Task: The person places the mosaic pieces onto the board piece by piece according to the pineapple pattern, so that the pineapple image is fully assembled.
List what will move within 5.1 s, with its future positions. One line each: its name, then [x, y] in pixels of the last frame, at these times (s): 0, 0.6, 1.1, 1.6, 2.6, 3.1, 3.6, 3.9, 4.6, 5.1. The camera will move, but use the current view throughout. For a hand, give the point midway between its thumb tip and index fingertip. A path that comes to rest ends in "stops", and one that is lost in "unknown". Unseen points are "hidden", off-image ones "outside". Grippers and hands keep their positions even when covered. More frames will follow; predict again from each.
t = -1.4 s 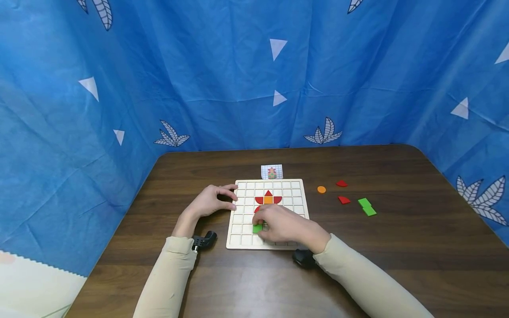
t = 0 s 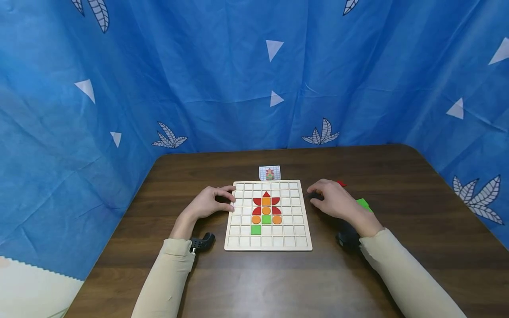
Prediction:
orange circle tile: hidden [319, 191] [318, 194] [308, 196] [268, 223] [267, 230] stops
right hand: [310, 198] [316, 194] [316, 196] [306, 198] [264, 228] [263, 234] [267, 231] [278, 227] [330, 216] [353, 211]

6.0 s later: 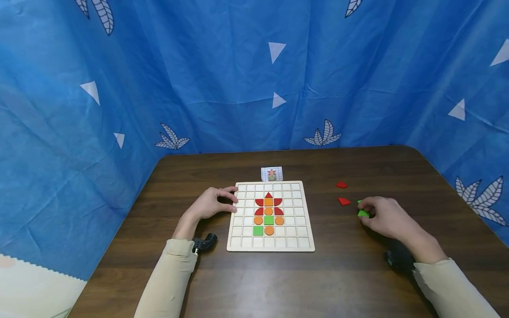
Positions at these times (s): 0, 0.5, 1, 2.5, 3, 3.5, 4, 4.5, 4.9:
green square tile: [363, 214] [347, 217] [303, 220] [280, 230] stops
red quarter-circle tile: [344, 201] [344, 201] hidden hidden hidden [343, 201] [340, 201] [324, 202] [299, 208]
right hand: [362, 217] [344, 221] [300, 225] [289, 229] [322, 211] [341, 201] [339, 203] [323, 205] [297, 214]

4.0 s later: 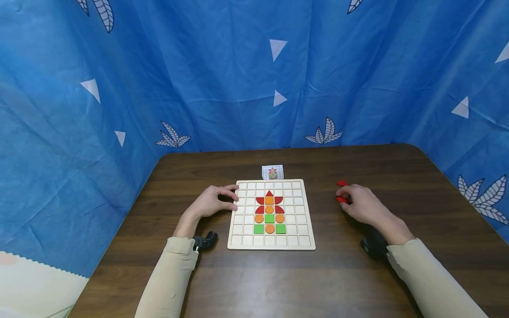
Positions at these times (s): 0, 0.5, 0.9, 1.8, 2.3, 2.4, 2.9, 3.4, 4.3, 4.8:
red quarter-circle tile: [341, 200] [325, 201] [300, 207] [269, 224] [262, 231] [261, 232] [261, 238] stops
right hand: [340, 202] [324, 204] [297, 213] [265, 230] [259, 237] [259, 237] [257, 245] [255, 243] [279, 238] [326, 216]

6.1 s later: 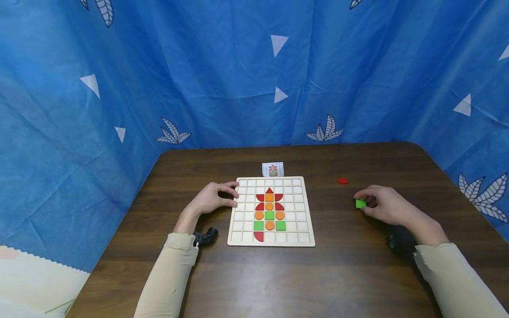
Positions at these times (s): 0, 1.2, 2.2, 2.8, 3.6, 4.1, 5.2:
green square tile: [361, 203] [296, 212] [271, 233] stops
right hand: [360, 206] [294, 217] [268, 238] [265, 243] [313, 193] [336, 180] [342, 182]

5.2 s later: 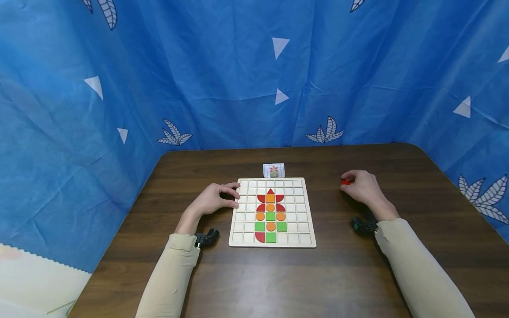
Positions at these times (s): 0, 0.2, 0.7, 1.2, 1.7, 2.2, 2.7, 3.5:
red quarter-circle tile: [347, 182] [343, 184] [342, 188] [342, 188] [339, 190] [320, 197] [294, 222] [282, 234]
right hand: [343, 183] [340, 185] [340, 189] [340, 190] [336, 193] [317, 201] [288, 229] [276, 240]

